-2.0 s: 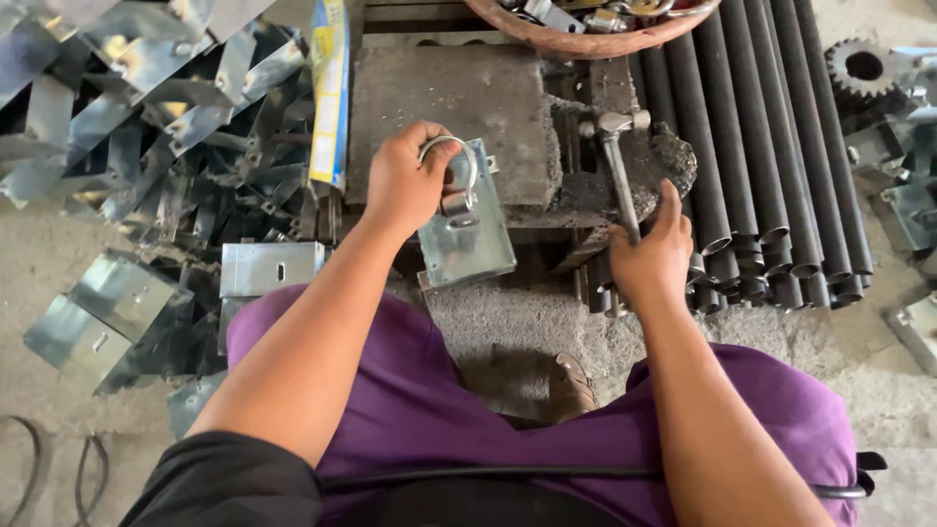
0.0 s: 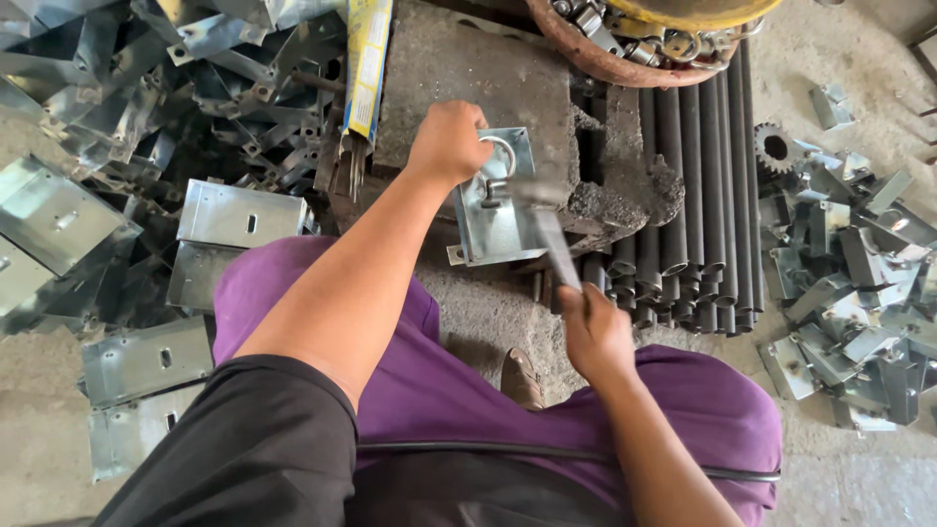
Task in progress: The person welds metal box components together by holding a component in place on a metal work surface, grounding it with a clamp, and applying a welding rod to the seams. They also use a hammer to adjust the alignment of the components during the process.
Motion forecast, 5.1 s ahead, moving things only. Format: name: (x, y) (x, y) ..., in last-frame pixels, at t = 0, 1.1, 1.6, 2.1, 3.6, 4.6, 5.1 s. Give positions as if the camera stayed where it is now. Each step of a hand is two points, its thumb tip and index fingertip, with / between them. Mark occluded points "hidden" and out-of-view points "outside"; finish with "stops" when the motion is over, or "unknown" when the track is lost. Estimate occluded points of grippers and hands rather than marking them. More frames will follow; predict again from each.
ball-peen hammer: (552, 237) (626, 225) stops
galvanized metal box: (498, 202) (506, 158) (495, 142) (497, 144) (499, 171) stops
metal ring latch: (495, 173) (498, 145) (495, 131) (490, 126) (490, 137) hidden hidden
left hand: (484, 142)/(481, 128) (504, 145)/(499, 134) (498, 123)/(495, 120) (490, 120)/(488, 103) (481, 121)/(473, 115) stops
right hand: (577, 300)/(578, 294) (665, 291)/(708, 269) unknown

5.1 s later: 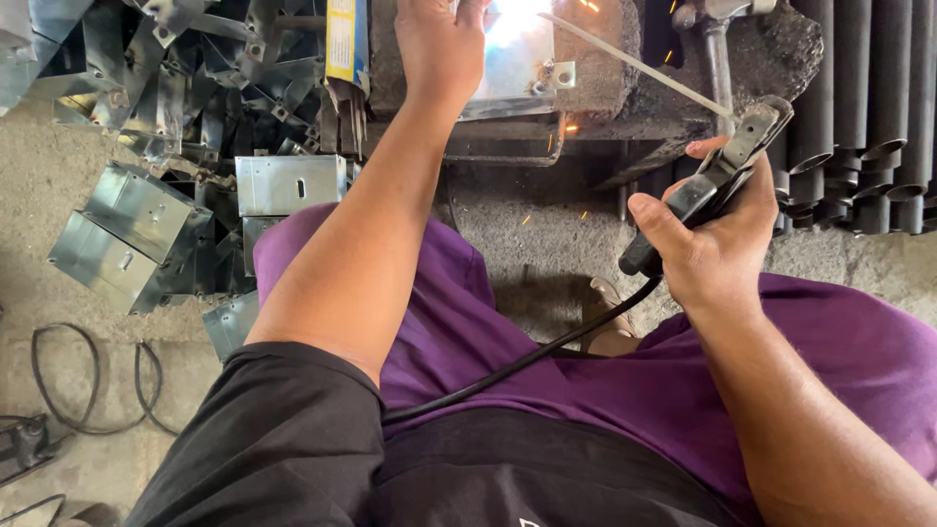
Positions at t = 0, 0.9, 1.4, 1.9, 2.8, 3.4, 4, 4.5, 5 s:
galvanized metal box: (509, 56) (512, 46) (512, 46) (507, 8) (537, 50) (539, 27) stops
metal ring latch: hidden hidden (516, 16) outside (553, 34) hidden hidden hidden hidden
welding electrode holder with rod: (709, 184) (777, 162) (854, 169) (885, 168) (856, 167) (773, 172) stops
left hand: outside outside (494, 59)/(412, 25) (532, 84)/(439, 50) (474, 115)/outside (457, 164)/(442, 108) (462, 156)/(451, 139) stops
right hand: (636, 197)/(697, 163) (708, 165)/(767, 135) (865, 120)/(866, 115) (911, 113)/(901, 119) (814, 154)/(885, 112) (719, 177)/(771, 138) (721, 177)/(766, 139) (720, 175)/(760, 137) (723, 176)/(759, 136)

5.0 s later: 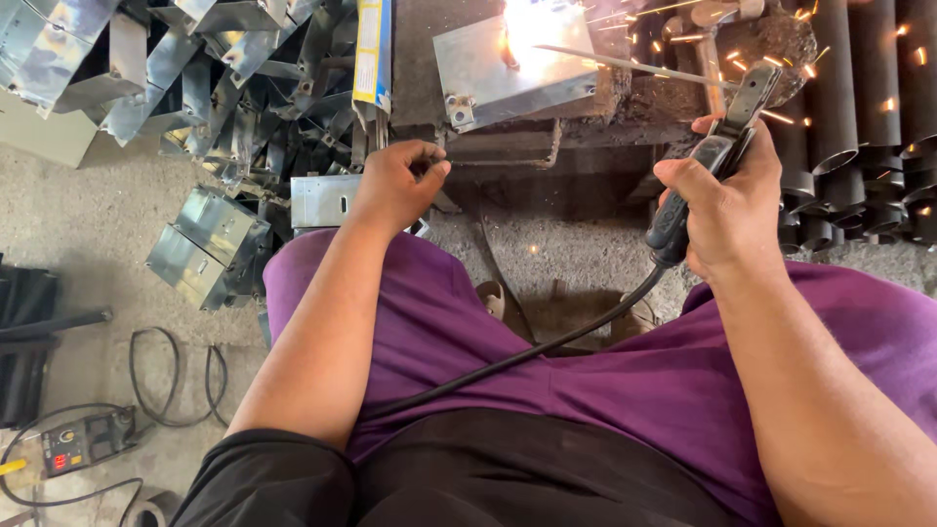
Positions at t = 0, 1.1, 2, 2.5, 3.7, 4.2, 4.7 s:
galvanized metal box: (514, 64) (514, 64) (514, 64) (514, 64) (514, 64) (514, 64) (473, 45)
welding electrode holder with rod: (713, 161) (376, 277) (363, 259) (358, 260) (358, 250) (553, 190) outside
left hand: (445, 168)/(438, 156) (513, 270)/(512, 248) (515, 262)/(518, 236) (520, 258)/(522, 232) (521, 255)/(524, 230) (478, 146)/(491, 147) (436, 83)/(450, 101)
right hand: (666, 165)/(700, 127) (437, 283)/(435, 199) (440, 256)/(434, 181) (439, 254)/(433, 178) (447, 245)/(450, 167) (651, 165)/(893, 27) outside

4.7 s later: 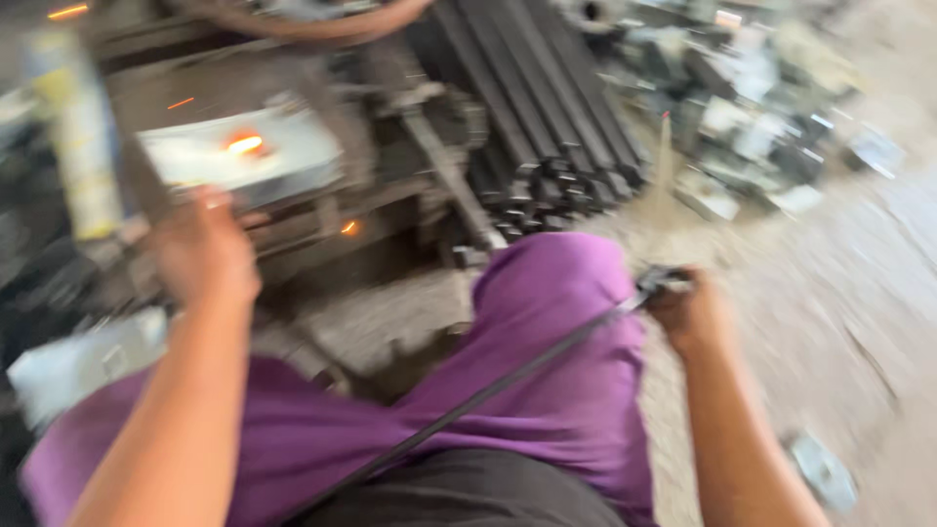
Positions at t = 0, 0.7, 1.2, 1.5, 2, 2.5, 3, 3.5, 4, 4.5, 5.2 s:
welding electrode holder with rod: (666, 283) (697, 289) stops
galvanized metal box: hidden hidden hidden hidden hidden hidden outside (139, 273) (302, 170) (322, 229) (310, 225)
left hand: (213, 191)/(233, 205) (634, 222)/(629, 176) (202, 358)/(172, 329) (35, 470)/(1, 471) (160, 453)/(145, 428) outside outside outside/(4, 233) (330, 243)/(300, 245) (365, 133)/(345, 133) outside
right hand: (691, 268)/(672, 273) (672, 322)/(678, 318) (688, 216)/(704, 163) (281, 427)/(265, 320) (222, 296)/(237, 229) (415, 174)/(431, 171) (467, 177)/(478, 178) (374, 183)/(377, 167) (381, 212)/(400, 174) (368, 230)/(378, 192) (387, 195)/(395, 169)

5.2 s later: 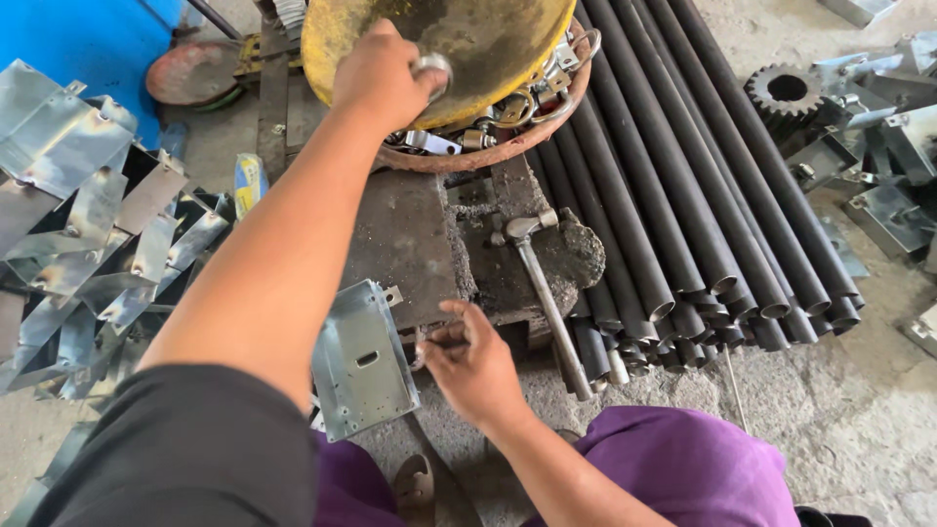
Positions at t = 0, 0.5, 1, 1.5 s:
ball-peen hammer: (545, 296) (545, 296) (525, 267) (492, 297)
metal ring latch: (429, 75) (358, 373) (355, 293) (383, 283)
left hand: (437, 89)/(411, 73) (319, 347)/(317, 364) (287, 294)/(300, 295) (310, 288)/(312, 282)
right hand: (420, 348)/(443, 309) (494, 326)/(506, 289) (535, 312)/(566, 264) (488, 341)/(525, 304)

